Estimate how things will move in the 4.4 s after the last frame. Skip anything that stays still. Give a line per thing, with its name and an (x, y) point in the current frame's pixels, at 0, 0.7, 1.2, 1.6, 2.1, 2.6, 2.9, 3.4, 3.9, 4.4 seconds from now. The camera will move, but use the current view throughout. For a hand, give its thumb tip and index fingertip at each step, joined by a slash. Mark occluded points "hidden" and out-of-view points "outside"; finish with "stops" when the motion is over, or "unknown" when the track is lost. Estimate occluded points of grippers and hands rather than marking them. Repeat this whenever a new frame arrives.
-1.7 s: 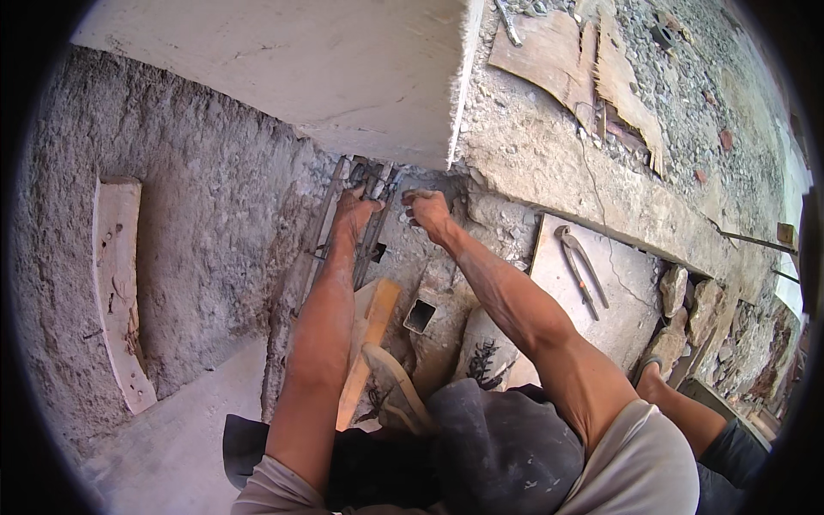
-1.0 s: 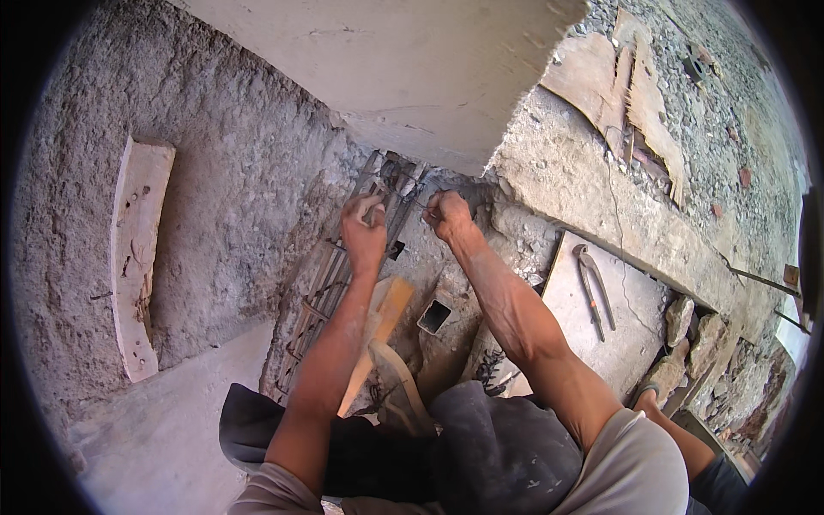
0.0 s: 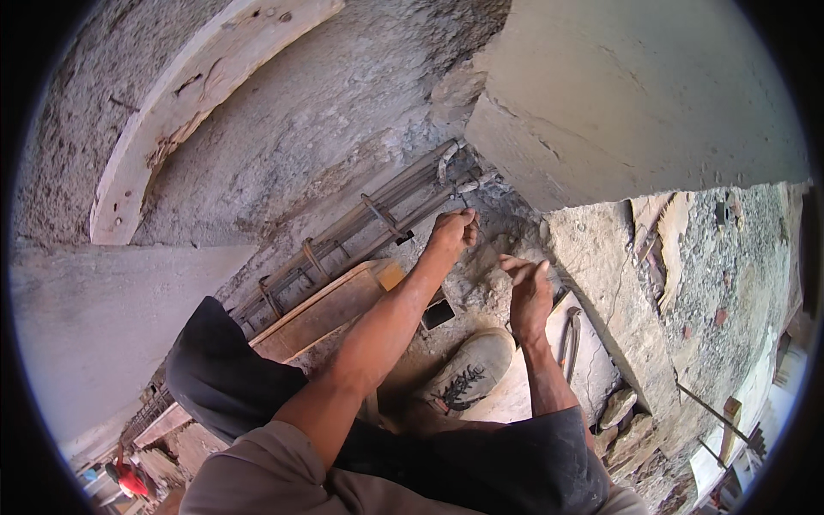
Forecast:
thin metal tie wire: (463, 203) (445, 144) (447, 123) (428, 125) (454, 174) (461, 185) (462, 188) (465, 192) (468, 196) (474, 202)
left hand: (470, 211)/(473, 217) (448, 165)/(446, 160) (449, 153)/(448, 149) (447, 153)/(445, 156) (455, 169)/(455, 156) (464, 172)/(456, 171) (468, 179)/(456, 184) (461, 183)/(455, 179) (474, 194)/(460, 170) (470, 201)/(460, 178)
right hand: (541, 262)/(513, 277) (415, 107)/(421, 110) (465, 180)/(464, 169) (473, 223)/(473, 222) (455, 181)/(458, 199) (455, 182)/(457, 197) (457, 183)/(462, 188) (455, 207)/(454, 190) (467, 191)/(457, 187) (478, 205)/(472, 204)

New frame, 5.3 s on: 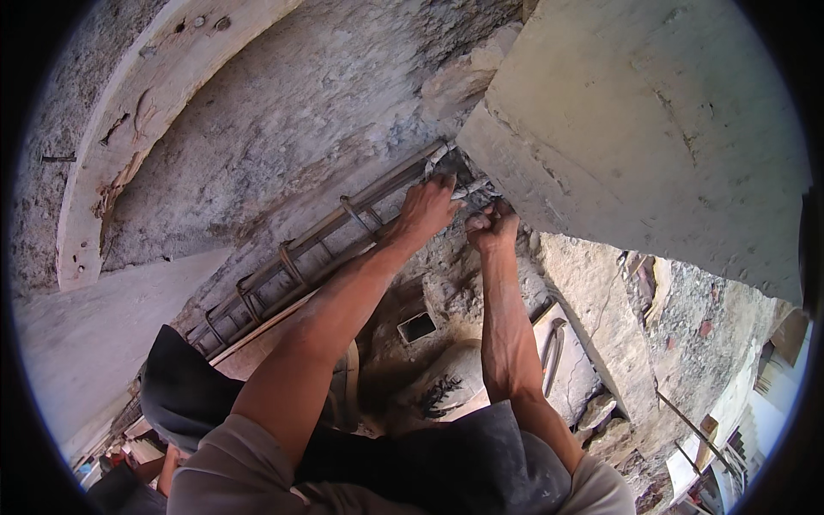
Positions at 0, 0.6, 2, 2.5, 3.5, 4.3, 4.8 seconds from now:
thin metal tie wire: (474, 203) (484, 207) (455, 170) (475, 165) (464, 165) (473, 180) (478, 169)
left hand: (461, 207)/(450, 177) (463, 199)/(450, 182) (434, 178)/(438, 167) (463, 175)/(468, 160) (458, 180)/(459, 161) (469, 174)/(457, 181) (464, 162)/(457, 169)
right hand: (507, 197)/(495, 197) (498, 232)/(488, 231) (461, 180)/(467, 182) (484, 178)/(478, 193) (478, 172)/(482, 178) (482, 186)/(488, 190) (493, 176)/(496, 182)

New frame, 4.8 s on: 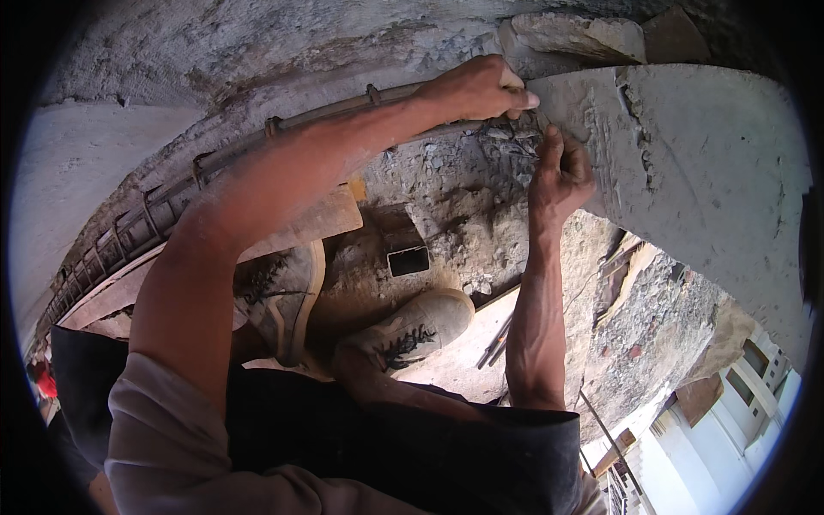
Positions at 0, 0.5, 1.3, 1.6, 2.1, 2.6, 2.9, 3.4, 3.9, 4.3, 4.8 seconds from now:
thin metal tie wire: (537, 120) (531, 114) (521, 115) (505, 109) (505, 111) (518, 118) (516, 111) (522, 107) (512, 100) (510, 97) (511, 107)
left hand: (528, 106)/(514, 110) (520, 116)/(519, 97) (533, 98)/(529, 83) (514, 98)/(516, 90) (510, 99)/(514, 93) (512, 107)/(519, 97) (509, 106)/(517, 94) (508, 111)/(518, 102) (498, 112)/(500, 103) (501, 113)/(497, 108) (486, 136)/(499, 120)
right hand: (551, 134)/(547, 141) (543, 129)/(545, 135) (515, 135)/(526, 123) (491, 132)/(501, 117) (493, 135)/(503, 121) (510, 136)/(521, 126) (502, 131)/(515, 121) (524, 126)/(535, 124) (526, 123)/(533, 121) (522, 117)/(520, 116) (520, 127)/(528, 121)

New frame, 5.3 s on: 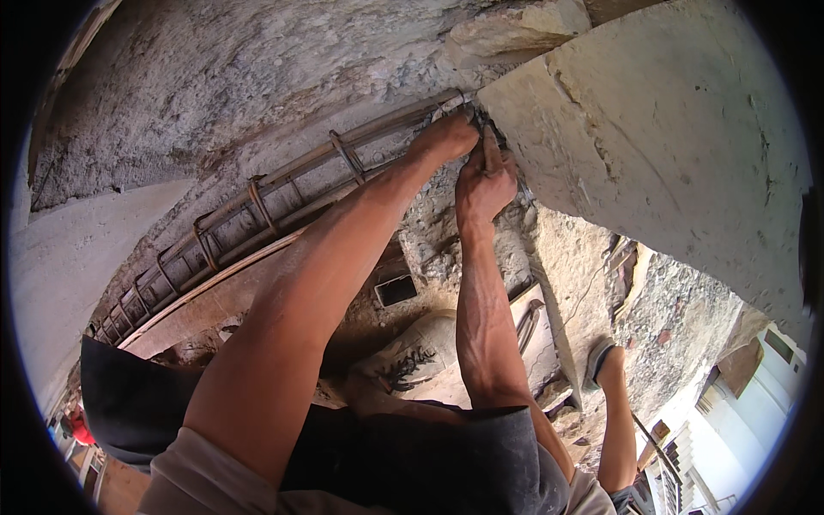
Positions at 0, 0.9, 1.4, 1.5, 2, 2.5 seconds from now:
left hand: (467, 140)/(465, 132) (466, 129)/(463, 130) (474, 133)/(464, 130) (475, 130)/(466, 128) stops
right hand: (483, 148)/(487, 128) (476, 148)/(485, 126) (481, 175)/(489, 141) (483, 171)/(491, 137) (483, 170)/(492, 129) (476, 166)/(494, 127)

